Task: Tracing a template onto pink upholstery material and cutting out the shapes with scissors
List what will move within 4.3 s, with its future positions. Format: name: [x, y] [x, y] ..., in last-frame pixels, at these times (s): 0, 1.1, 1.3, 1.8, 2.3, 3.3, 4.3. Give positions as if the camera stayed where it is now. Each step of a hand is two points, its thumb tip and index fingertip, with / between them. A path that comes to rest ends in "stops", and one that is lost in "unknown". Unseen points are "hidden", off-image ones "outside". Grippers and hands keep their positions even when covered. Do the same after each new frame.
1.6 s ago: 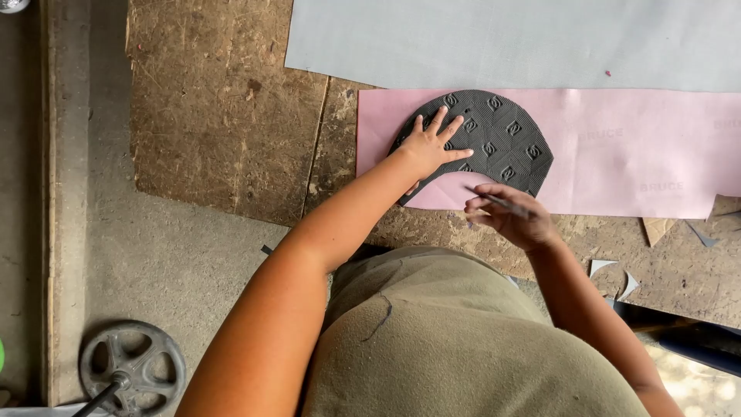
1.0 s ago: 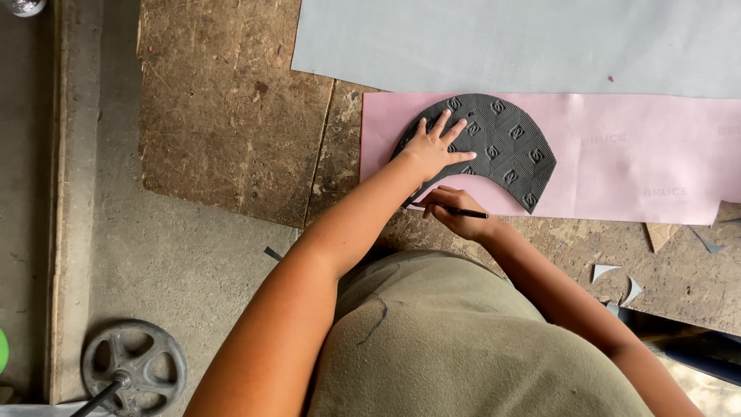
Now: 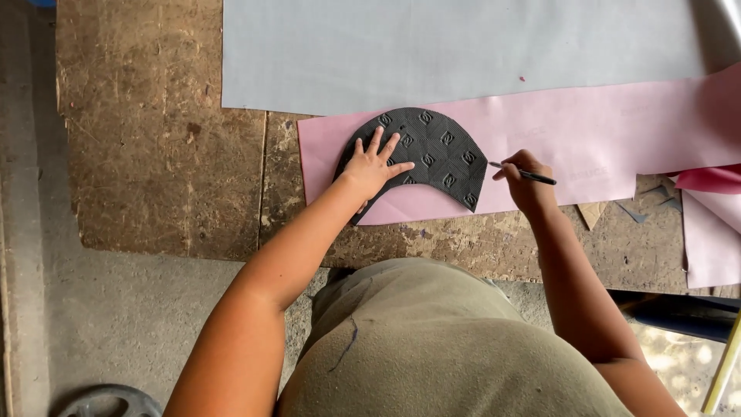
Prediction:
dark curved template: [421, 146] [421, 146] [421, 146] [421, 146] [421, 146] [401, 149] [552, 125]
ballpoint pen: [523, 174] [318, 152] [328, 149] [441, 87] [500, 107] [508, 163] [669, 180]
long pink material strip: [556, 137] [556, 137] [556, 137] [556, 137] [556, 137] [556, 137] [440, 142]
left hand: [372, 180]/[413, 165] [386, 188]/[416, 166] [389, 186]/[421, 163] [383, 177]/[412, 164] [377, 176]/[408, 162] [369, 166]/[369, 129] [220, 126]/[219, 127]
right hand: [503, 168]/[499, 167] [315, 170]/[324, 166] [324, 170]/[327, 166] [426, 96]/[427, 97] [478, 108]/[482, 105] [466, 177]/[484, 166] [640, 166]/[663, 178]

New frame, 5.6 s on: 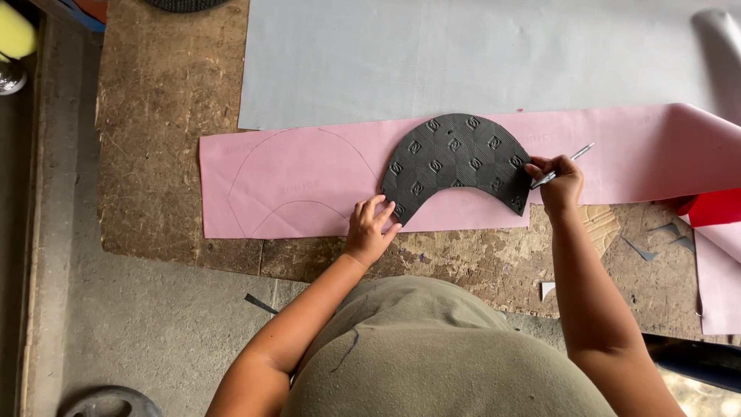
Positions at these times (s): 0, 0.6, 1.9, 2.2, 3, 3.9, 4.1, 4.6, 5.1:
ballpoint pen: [563, 166] [558, 163] [568, 150] [483, 218] [542, 221] [544, 183] [441, 177] [389, 157] [437, 103]
left hand: [398, 225]/[394, 205] [387, 216]/[390, 206] [414, 195]/[440, 186] [415, 184]/[440, 177] [413, 186]/[442, 183] [444, 200]/[450, 190] [412, 214]/[450, 200] [413, 225]/[452, 189] [438, 197]/[445, 191]
right hand: [525, 165]/[547, 170] [520, 173]/[542, 173] [529, 153]/[544, 146] [463, 207]/[451, 201] [527, 221]/[519, 226] [514, 186]/[510, 172] [410, 187]/[407, 182] [363, 172]/[372, 170] [418, 113]/[417, 113]

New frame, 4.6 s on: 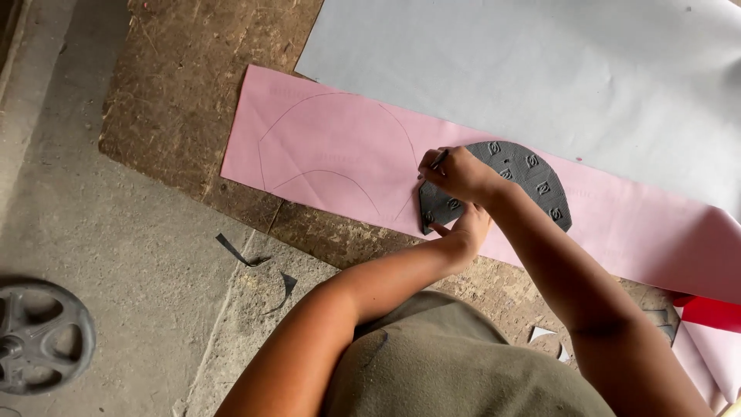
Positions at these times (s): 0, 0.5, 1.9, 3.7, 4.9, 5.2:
dark curved template: [509, 180] [509, 180] outside [736, 106] stops
ballpoint pen: [439, 160] [505, 121] outside [648, 220] stops
scissors: hidden hidden outside hidden [433, 272] [431, 272]
left hand: [435, 234]/[484, 211] [475, 219]/[481, 213] [412, 246]/[414, 231] [402, 228]/[406, 217] [404, 225]/[400, 229] [405, 222]/[402, 227]
right hand: [422, 172]/[430, 173] [491, 128]/[488, 128] outside [635, 363]/[661, 361] [417, 272]/[417, 274] [415, 267]/[415, 284]

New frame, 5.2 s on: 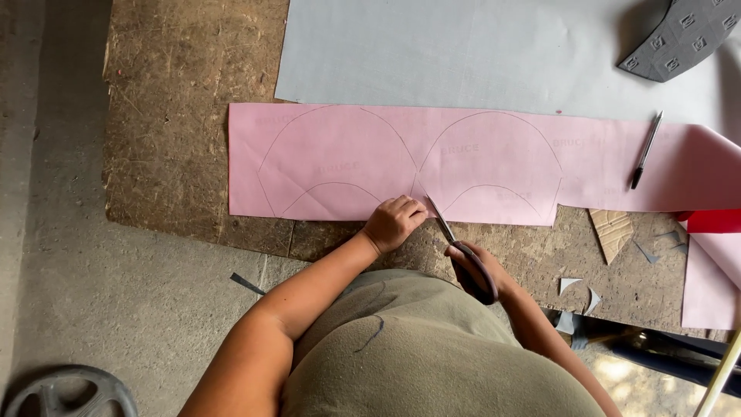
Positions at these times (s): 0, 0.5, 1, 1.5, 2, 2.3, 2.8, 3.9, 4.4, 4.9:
scissors: [459, 249] [443, 220] [432, 191] [437, 159] [516, 224] [527, 252] [531, 260] [533, 256] [542, 258] [538, 251]
long pink material strip: [498, 162] [508, 161] [512, 159] [572, 146] stops
pink piece with traced shape: hidden hidden hidden [319, 183] [369, 159] [423, 190] [428, 195] [438, 192] [444, 188] [460, 196]
left hand: [421, 209]/[420, 215] [423, 212]/[419, 216] [418, 218]/[415, 221] [414, 234]/[413, 232] [438, 157]/[431, 153] [492, 239]/[493, 228] [498, 256]/[514, 243] [494, 280]/[501, 278] [486, 284]/[488, 286] [477, 291]/[478, 294]
right hand: [444, 247]/[448, 264] [427, 214]/[429, 225] [417, 166]/[415, 183] [426, 140]/[427, 160] [511, 214]/[501, 223] [521, 248]/[512, 255] [526, 253]/[522, 264] [528, 248]/[522, 262] [533, 253]/[530, 264] [529, 243]/[526, 255]

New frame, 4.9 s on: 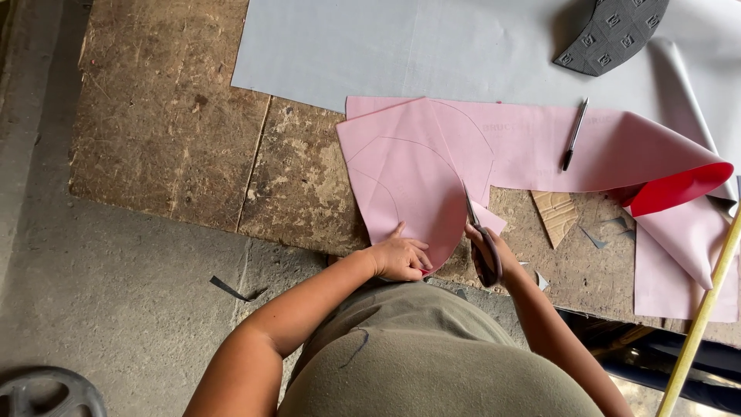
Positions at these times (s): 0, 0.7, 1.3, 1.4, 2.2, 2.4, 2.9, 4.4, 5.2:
scissors: [479, 235] [452, 236] [455, 227] [455, 228] [463, 228] [463, 228] [466, 215] [448, 223] [447, 213]
pink piece with traced shape: [405, 183] [387, 168] [401, 169] [401, 170] [402, 184] [400, 186] [397, 189] [357, 182] [351, 182]
left hand: [421, 275]/[424, 280] [427, 237]/[427, 199] [434, 226]/[432, 223] [436, 229]/[435, 224] [428, 252]/[424, 246] [418, 257]/[414, 252] [412, 260]/[405, 262] [422, 213]/[423, 174] [414, 212]/[414, 203]
right hand: [465, 224]/[468, 239] [448, 222]/[437, 237] [445, 205]/[436, 225] [448, 206]/[439, 225] [455, 210]/[452, 225] [447, 219]/[450, 234] [449, 208]/[455, 221] [437, 220]/[437, 229] [425, 203]/[435, 211]

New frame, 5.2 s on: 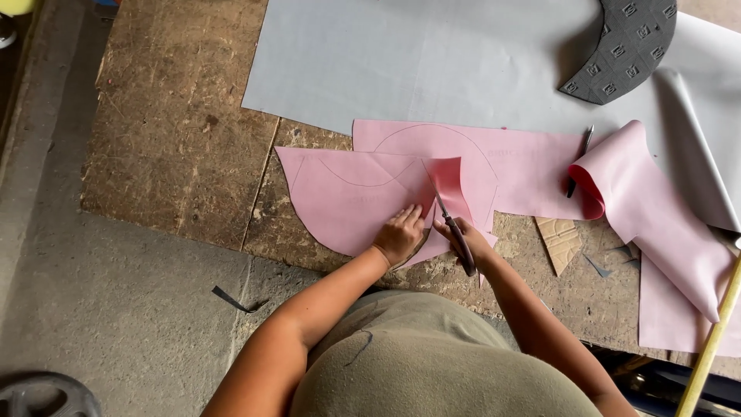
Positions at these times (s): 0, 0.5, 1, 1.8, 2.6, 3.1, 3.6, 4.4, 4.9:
scissors: [454, 234] [454, 228] [463, 222] [416, 271] [399, 269] [388, 265] [386, 259] [395, 249] [415, 245]
pink piece with traced shape: [359, 199] [362, 202] [366, 205] [323, 192] [327, 200] [325, 206] [323, 205] [343, 200] [378, 204]
left hand: [421, 230]/[421, 222] [421, 240]/[422, 232] [412, 261]/[413, 257] [364, 255]/[367, 250] [364, 266]/[369, 258] [364, 272]/[370, 266] [369, 269]/[374, 264] [383, 255]/[384, 252] [359, 177]/[342, 165]
right hand: [433, 224]/[443, 231] [434, 221]/[444, 233] [451, 214]/[452, 228] [405, 285]/[411, 283] [385, 277]/[397, 278] [370, 268]/[382, 272] [368, 256]/[381, 270] [385, 238]/[385, 260] [402, 235]/[400, 259]

